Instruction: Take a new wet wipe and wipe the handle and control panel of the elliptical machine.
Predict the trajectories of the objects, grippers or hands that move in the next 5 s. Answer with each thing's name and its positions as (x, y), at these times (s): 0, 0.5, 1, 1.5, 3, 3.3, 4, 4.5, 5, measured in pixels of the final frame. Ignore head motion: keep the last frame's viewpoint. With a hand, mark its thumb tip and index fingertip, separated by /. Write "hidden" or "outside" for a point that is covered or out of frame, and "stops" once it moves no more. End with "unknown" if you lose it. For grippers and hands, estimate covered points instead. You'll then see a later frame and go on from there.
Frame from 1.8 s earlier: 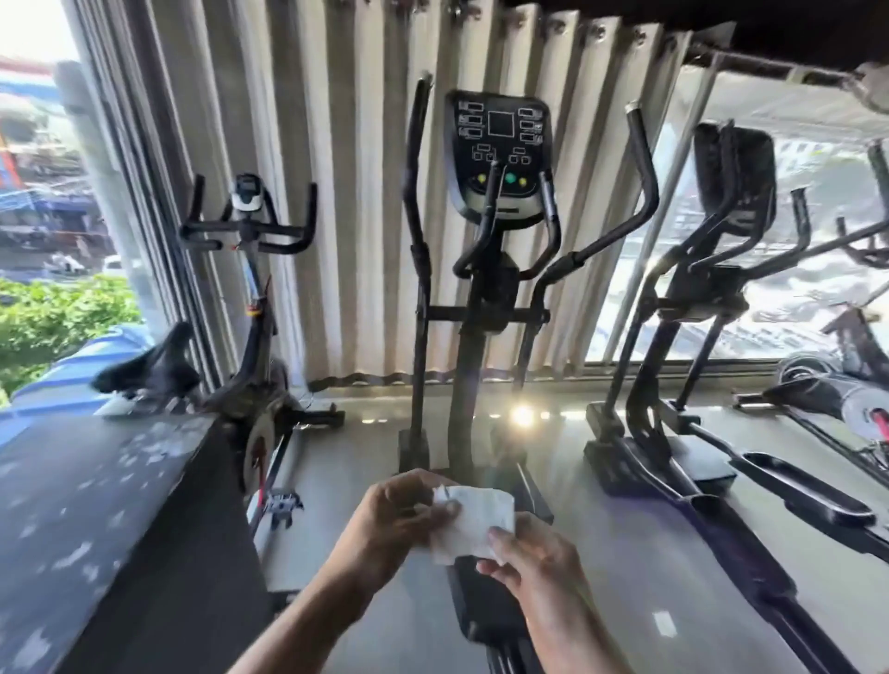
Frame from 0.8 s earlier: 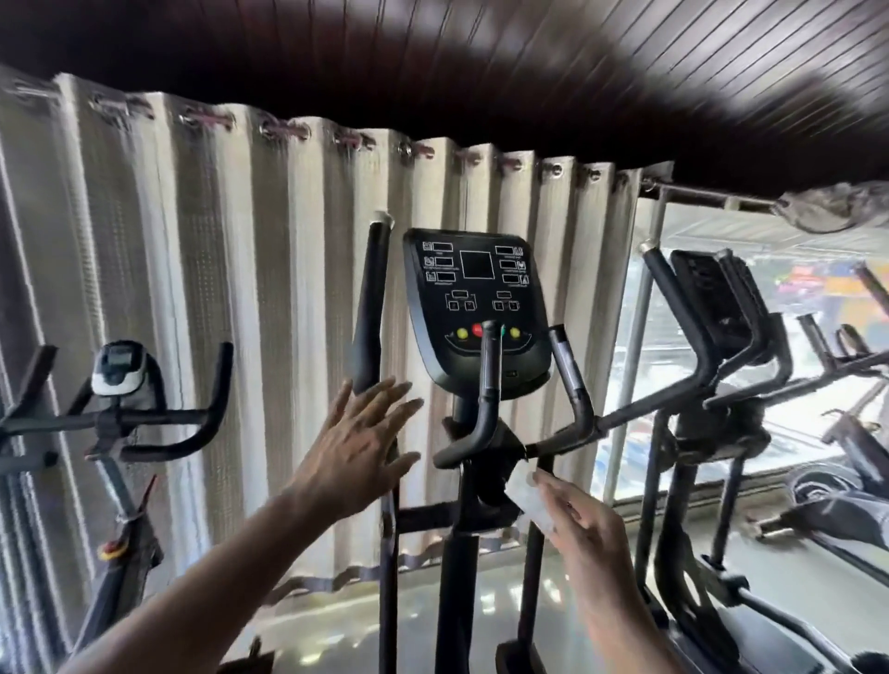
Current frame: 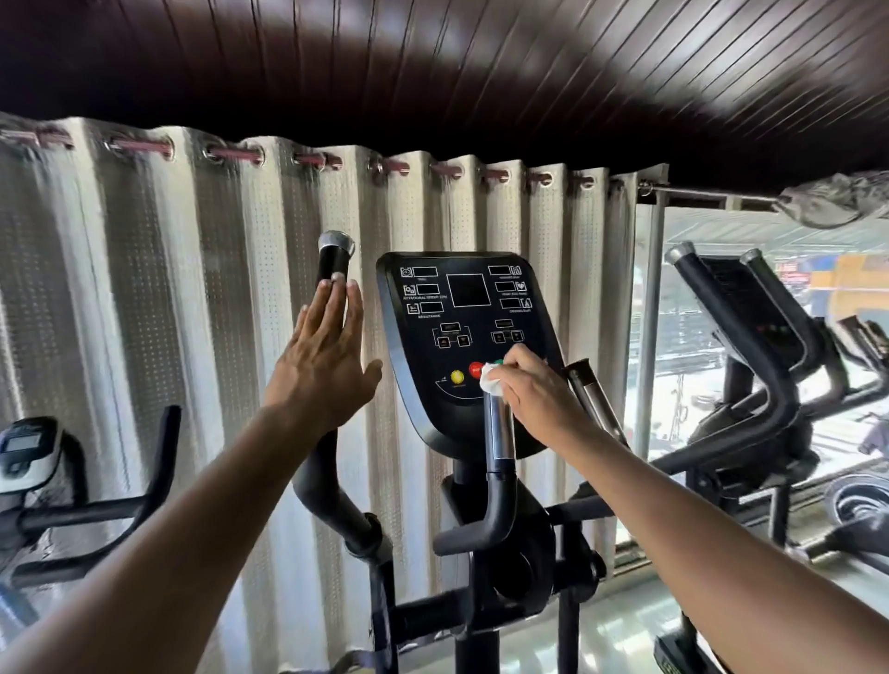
white wet wipe: (492, 378) (484, 395) (484, 439) (492, 374) (507, 438) (504, 437) (497, 435) (483, 432) (482, 398)
left hand: (379, 358)/(346, 280) (348, 339)/(324, 282) (357, 347)/(324, 285) (361, 350)/(324, 286) (359, 348)/(327, 285) (358, 350)/(325, 287) (357, 353)/(326, 288) (339, 346)/(326, 286) (338, 347)/(326, 287)
right hand: (509, 391)/(497, 381) (504, 412)/(496, 417) (507, 436)/(497, 449) (506, 405)/(485, 385) (460, 474)/(512, 427) (461, 434)/(485, 372) (475, 486)/(482, 435) (503, 402)/(481, 444) (501, 363)/(480, 389)

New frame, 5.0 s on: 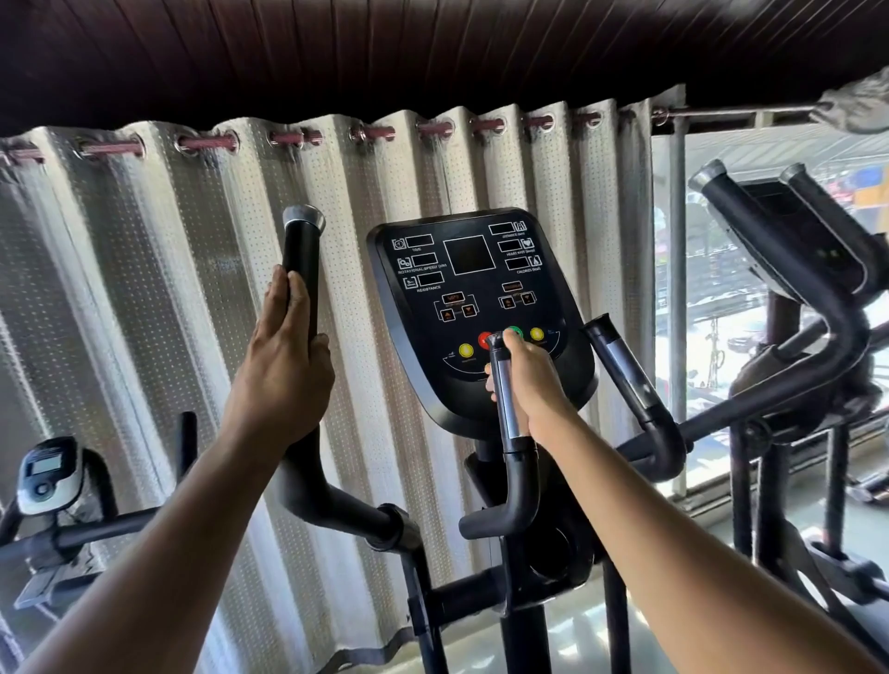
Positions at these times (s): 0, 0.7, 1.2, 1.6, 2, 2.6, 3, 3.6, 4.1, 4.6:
white wet wipe: (490, 371) (511, 343) (369, 246) (285, 226) (286, 289) (283, 317) (303, 324) (271, 364) (269, 347) (276, 307)
left hand: (315, 334)/(291, 268) (311, 357)/(282, 294) (307, 384)/(275, 323) (305, 395)/(274, 332) (293, 400)/(264, 337) (261, 445)/(259, 383) (282, 230)/(297, 194) (296, 221)/(315, 191) (298, 223)/(314, 192) (297, 224)/(306, 189)
right hand: (507, 330)/(488, 362) (520, 358)/(505, 331) (391, 244)/(365, 225) (308, 224)/(286, 207) (292, 278)/(277, 282) (301, 306)/(273, 307) (325, 318)/(291, 315) (281, 379)/(261, 372) (279, 341)/(274, 349) (271, 305)/(270, 302)

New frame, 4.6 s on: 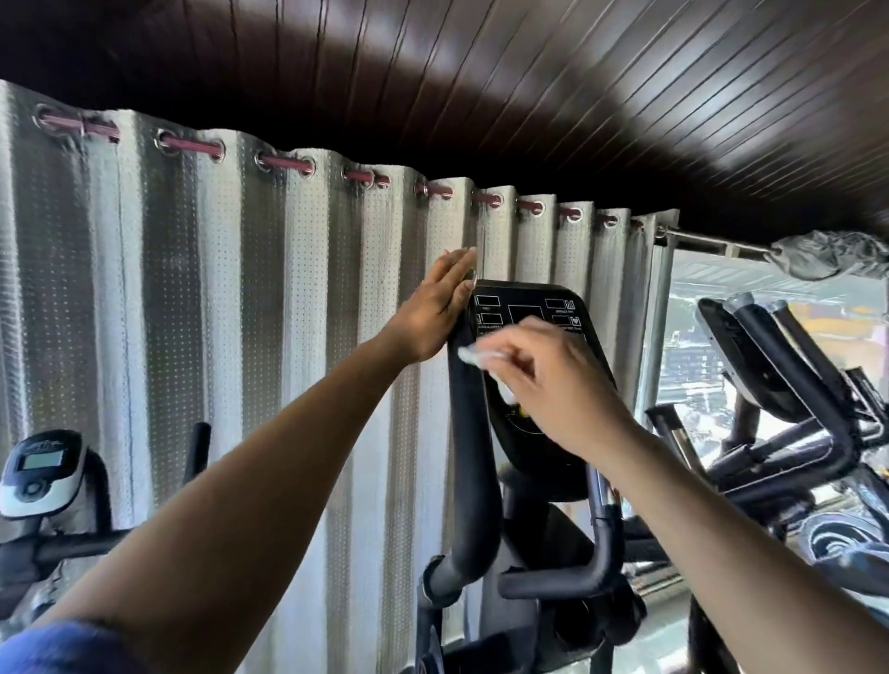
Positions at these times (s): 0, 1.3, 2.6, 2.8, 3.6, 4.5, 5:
white wet wipe: (483, 361) (476, 645) (447, 593) (464, 582) (452, 603) (473, 589) (451, 594)
left hand: (469, 284)/(470, 252) (507, 401)/(473, 319) (487, 394)/(467, 323) (490, 393)/(468, 324) (489, 392)/(468, 325) (479, 391)/(464, 330) (478, 393)/(462, 334)
right hand: (482, 359)/(474, 355) (478, 630)/(469, 623) (444, 600)/(434, 587) (473, 586)/(463, 575) (471, 586)/(469, 584) (482, 555)/(462, 541) (455, 566)/(440, 574)

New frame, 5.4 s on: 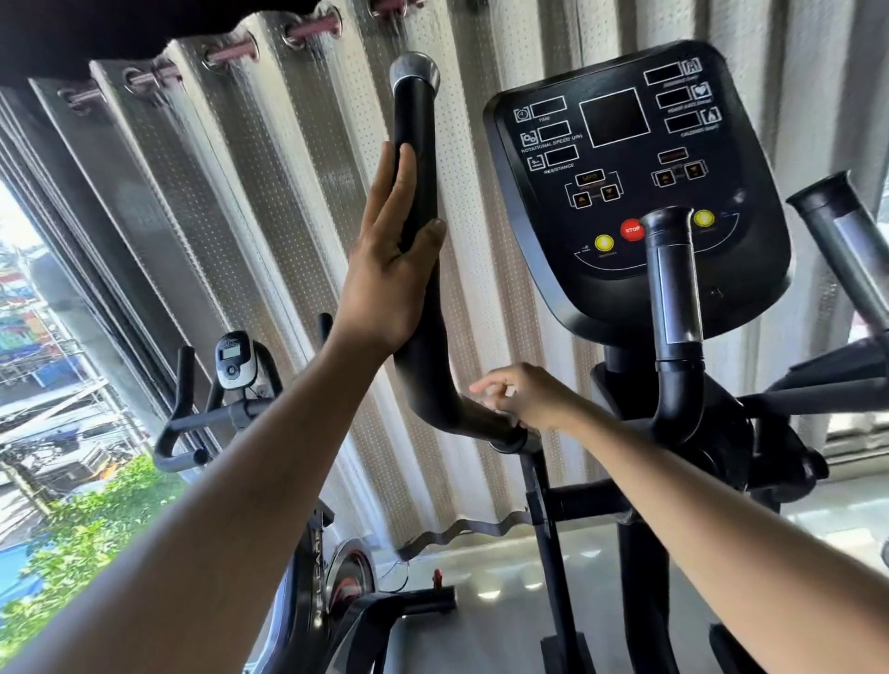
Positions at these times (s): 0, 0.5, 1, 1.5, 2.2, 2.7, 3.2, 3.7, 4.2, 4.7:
white wet wipe: (510, 393) (480, 402) (435, 415) (505, 520) (430, 472) (456, 428) (468, 425) (495, 414) (501, 419) (493, 418)
left hand: (432, 228)/(405, 155) (437, 224)/(407, 154) (436, 225)/(406, 156) (383, 407)/(381, 363) (439, 428)/(451, 404) (501, 382)/(520, 361) (533, 403)/(564, 401) (508, 414)/(549, 400) (504, 423)/(540, 413) (482, 407)/(509, 391)
right hand: (487, 402)/(475, 399) (481, 421)/(489, 435) (458, 377)/(428, 420) (520, 515)/(500, 505) (442, 471)/(433, 458) (461, 430)/(463, 425) (462, 433)/(469, 422) (481, 420)/(497, 414) (486, 426)/(500, 422) (475, 422)/(489, 415)

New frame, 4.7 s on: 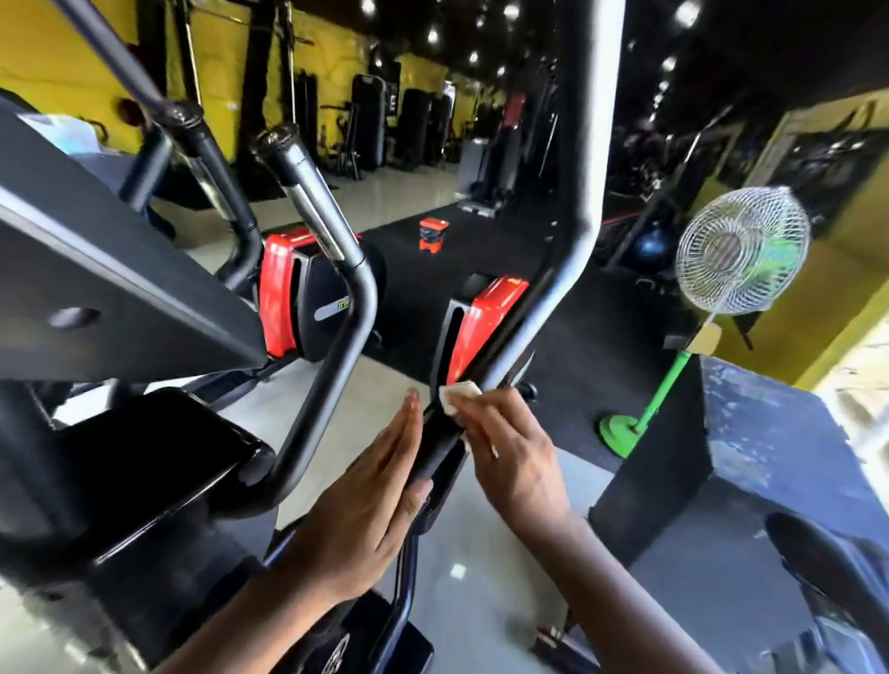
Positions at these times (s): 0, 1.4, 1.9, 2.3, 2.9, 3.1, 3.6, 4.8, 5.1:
white wet wipe: (458, 397) (565, 126) outside (555, 165) (572, 272) (565, 260) (478, 381) (449, 471) (522, 448)
left hand: (429, 475)/(418, 397) (558, 349)/(545, 257) (549, 360)/(535, 268) (545, 362)/(531, 275) (525, 385)/(511, 294) (525, 388)/(509, 296) (437, 489)/(412, 402) (424, 553)/(396, 475) (504, 520)/(499, 469)
right hand: (484, 395)/(470, 381) (607, 147)/(576, 113) outside (591, 164)/(559, 145) (582, 260)/(562, 246) (583, 250)/(566, 242) (481, 400)/(468, 383) (442, 451)/(422, 435) (522, 440)/(511, 436)

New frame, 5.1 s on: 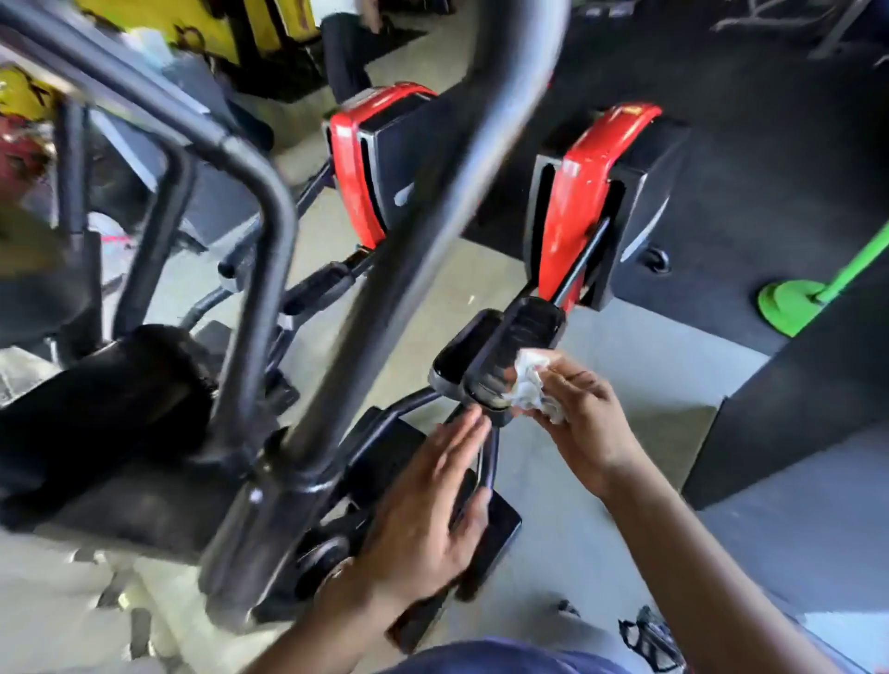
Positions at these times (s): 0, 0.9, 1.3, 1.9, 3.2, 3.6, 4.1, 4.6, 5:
white wet wipe: (532, 384) (523, 264) (408, 199) (213, 179) hidden hidden hidden hidden outside
left hand: (486, 486)/(482, 420) (475, 278)/(445, 245) (387, 262)/(345, 238) (146, 246)/(69, 223) unknown
right hand: (534, 373)/(517, 368) (522, 251)/(518, 250) (403, 201)/(400, 192) (200, 170)/(188, 161) unknown

